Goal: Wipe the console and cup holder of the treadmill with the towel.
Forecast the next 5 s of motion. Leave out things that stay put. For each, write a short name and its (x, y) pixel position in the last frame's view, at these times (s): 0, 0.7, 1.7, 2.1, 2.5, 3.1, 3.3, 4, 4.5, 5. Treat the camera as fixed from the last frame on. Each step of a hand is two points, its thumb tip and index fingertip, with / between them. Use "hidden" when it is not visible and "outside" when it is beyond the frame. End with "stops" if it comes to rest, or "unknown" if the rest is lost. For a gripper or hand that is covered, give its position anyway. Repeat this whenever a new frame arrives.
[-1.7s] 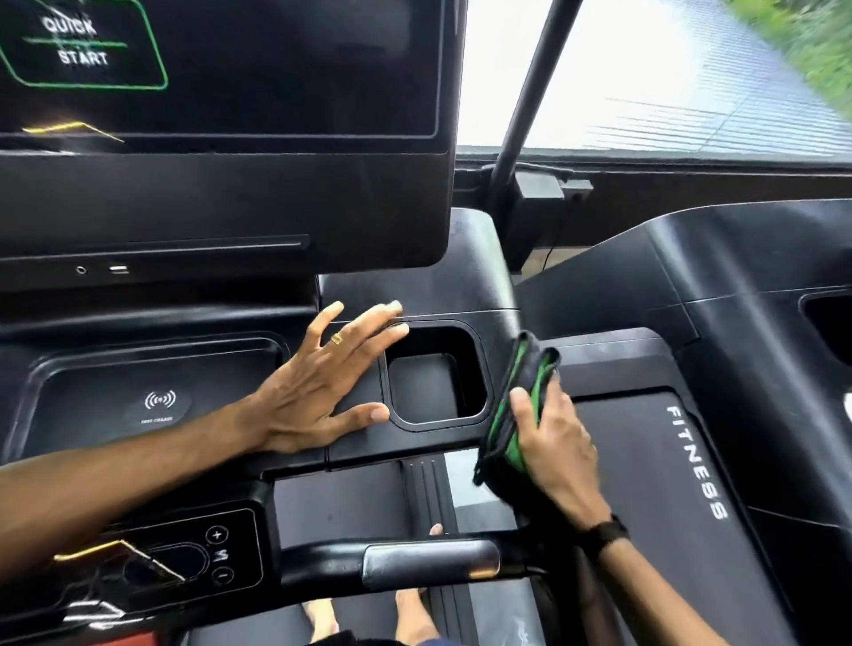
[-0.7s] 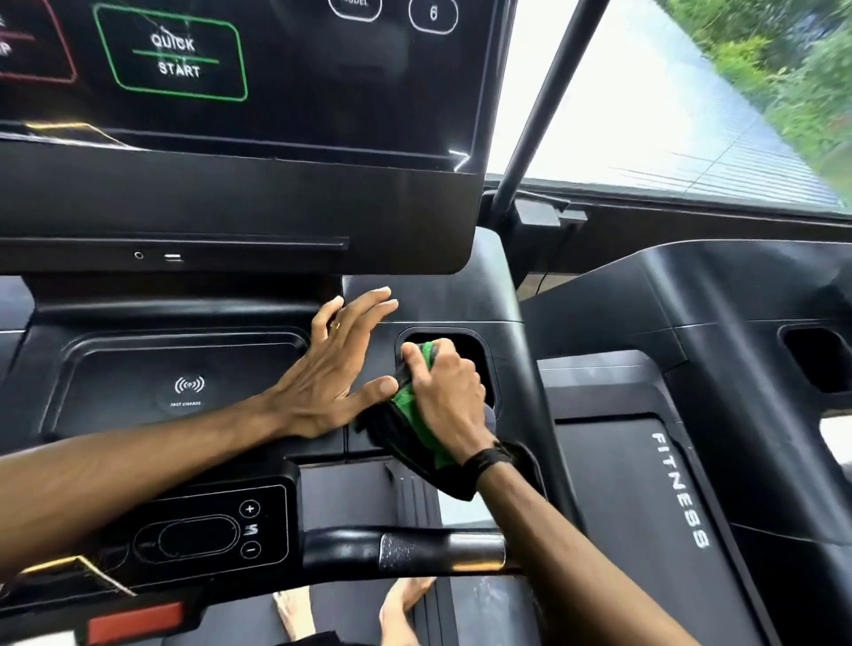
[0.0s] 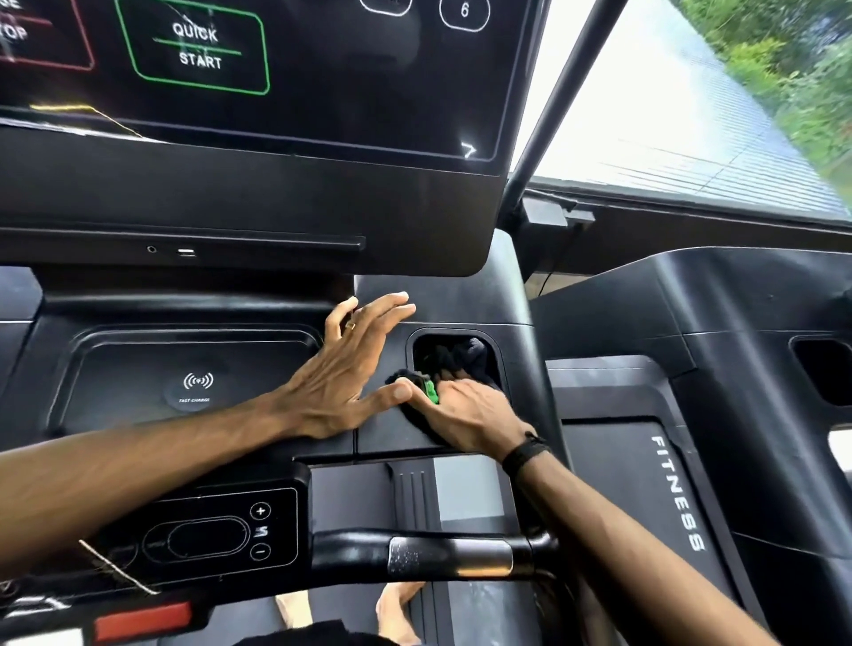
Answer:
black and green towel: (446, 373) (429, 392) (493, 440) (531, 431) (498, 489) (554, 529) (519, 518) (536, 552) (573, 576) (557, 601)
left hand: (412, 379)/(410, 305) (414, 381)/(414, 306) (445, 426)/(462, 358) (520, 451)/(528, 385) (546, 442)/(542, 387) (585, 442)/(578, 389) (587, 446)/(579, 395) (587, 443)/(578, 391) (582, 449)/(573, 402) (584, 452)/(577, 399)
right hand: (399, 380)/(434, 407) (400, 359)/(414, 378) (475, 423)/(541, 394) (535, 370)/(542, 383) (528, 439)/(572, 450) (571, 469)/(555, 484) (552, 458)/(578, 467) (573, 487)/(578, 508) (587, 505)/(553, 527) (557, 496)/(599, 481)

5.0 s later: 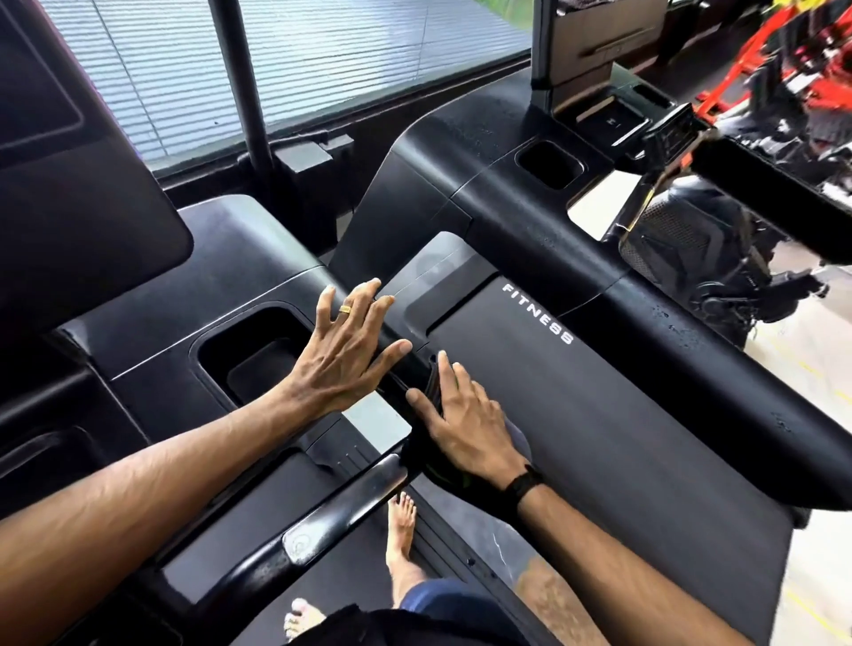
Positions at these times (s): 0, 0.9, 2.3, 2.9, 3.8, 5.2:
black and green towel: (459, 459) (487, 436) (500, 464) (548, 525) (611, 556) (589, 561)
left hand: (406, 339)/(383, 302) (422, 365)/(402, 332) (490, 392)/(473, 361) (544, 433)/(520, 397) (540, 448)/(534, 396) (555, 449)/(540, 405)
right hand: (411, 387)/(442, 352) (462, 383)/(461, 404) (474, 405)/(501, 418) (545, 473)/(555, 467) (612, 507)/(615, 527) (601, 516)/(612, 517)

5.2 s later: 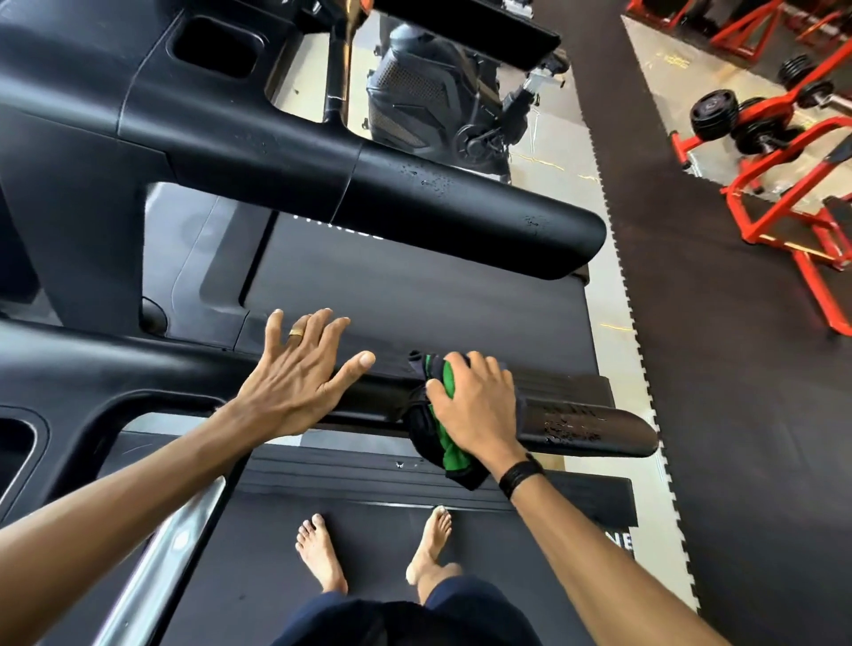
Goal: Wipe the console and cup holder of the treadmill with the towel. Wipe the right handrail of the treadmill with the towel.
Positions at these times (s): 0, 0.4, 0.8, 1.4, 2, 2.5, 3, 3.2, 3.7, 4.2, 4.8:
black and green towel: (442, 420) (435, 439) (486, 451) (506, 399) (549, 431) (543, 404) (617, 440) (602, 442) (545, 411) (619, 437) (568, 451)
left hand: (361, 355)/(339, 320) (462, 342)/(430, 318) (491, 345)/(451, 329) (483, 345)/(446, 347) (500, 360)/(457, 348) (558, 381)/(507, 371) (561, 380)/(507, 365) (560, 382)/(507, 364) (558, 382)/(504, 367) (550, 370)/(499, 365) (547, 364)/(502, 358)
right hand: (432, 380)/(445, 373) (419, 373)/(429, 366) (483, 412)/(484, 396) (492, 373)/(505, 388) (542, 386)/(556, 390) (522, 378)/(528, 382) (614, 399)/(619, 402) (591, 409)/(596, 407) (516, 380)/(524, 388) (605, 395)/(598, 397) (539, 418)/(531, 389)

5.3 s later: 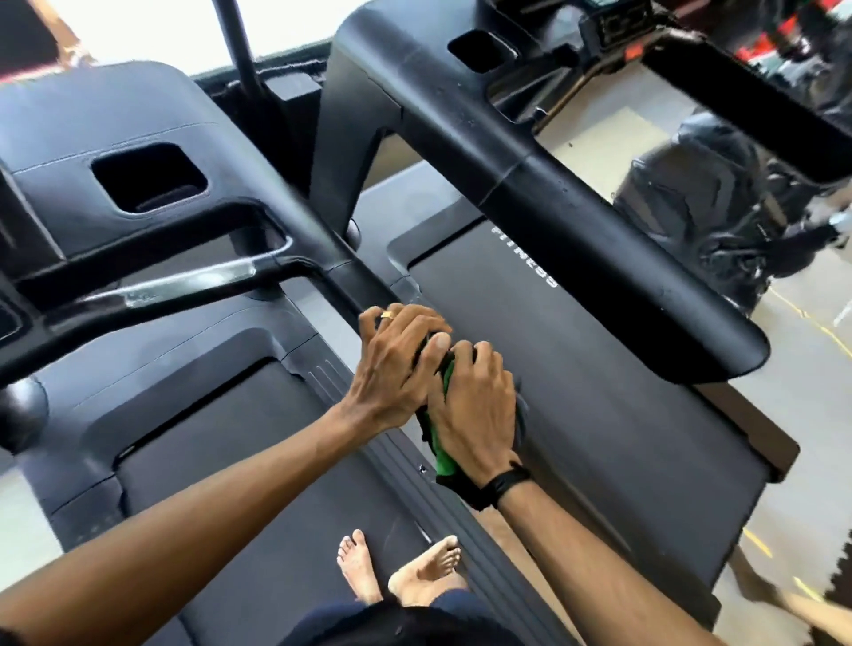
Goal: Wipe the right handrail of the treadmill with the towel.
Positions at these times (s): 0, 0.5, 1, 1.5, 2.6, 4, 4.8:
black and green towel: (450, 433) (402, 361) (449, 421) (573, 566) (588, 572) (583, 536) hidden
left hand: (435, 326)/(444, 336) (364, 386)/(377, 401) (431, 446)/(432, 442) (550, 560)/(553, 554) (615, 633)/(565, 611) (531, 588)/(517, 550) unknown
right hand: (440, 370)/(454, 369) (372, 323)/(376, 304) (431, 418)/(426, 406) (550, 555)/(532, 529) (549, 592)/(527, 459) (492, 487)/(478, 430) (502, 497)/(476, 429)

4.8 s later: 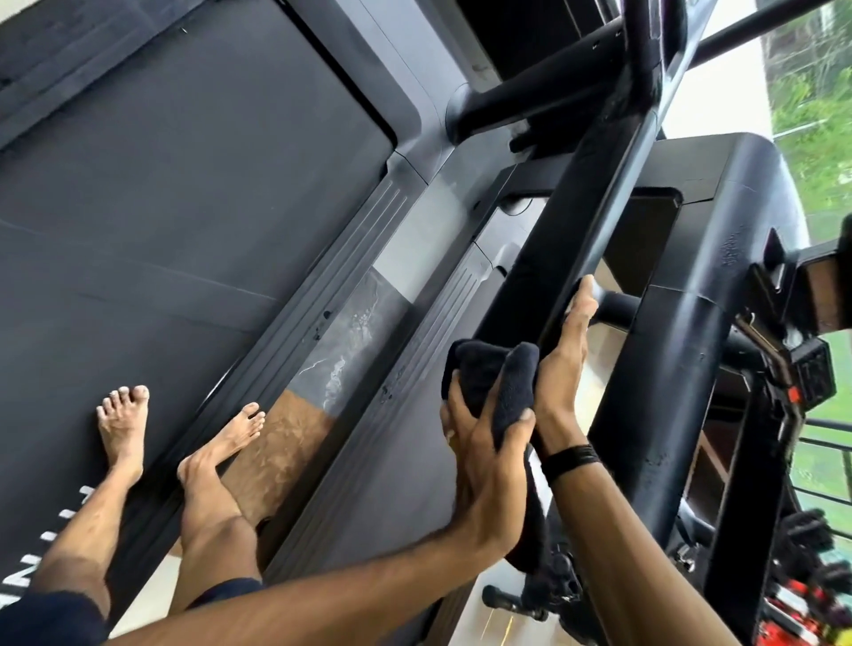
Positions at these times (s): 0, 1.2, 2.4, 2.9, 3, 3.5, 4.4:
black and green towel: hidden (509, 346) (546, 294) (560, 199) (544, 207) (557, 178) (580, 127)
right hand: (581, 294)/(579, 277) (598, 311)/(581, 278) (674, 200)/(643, 187) (651, 186)/(637, 186) (646, 181)/(636, 182) (663, 148)/(651, 162) (679, 86)/(661, 111)

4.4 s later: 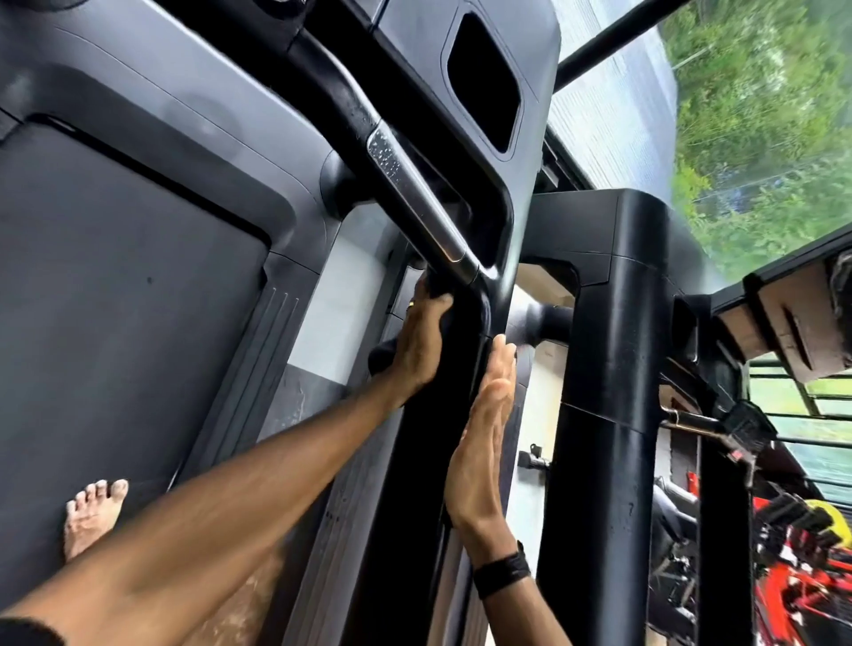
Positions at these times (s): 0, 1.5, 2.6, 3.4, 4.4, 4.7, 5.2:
black and green towel: (415, 333) (410, 512) outside outside (369, 152) (354, 191) (400, 183)
left hand: (457, 296)/(454, 297) (435, 445)/(469, 505) unknown
right hand: (490, 379)/(497, 335) (494, 456)/(515, 375) outside (718, 52)/(842, 17) (272, 108)/(331, 96) (279, 127)/(335, 110) (300, 147)/(356, 138)

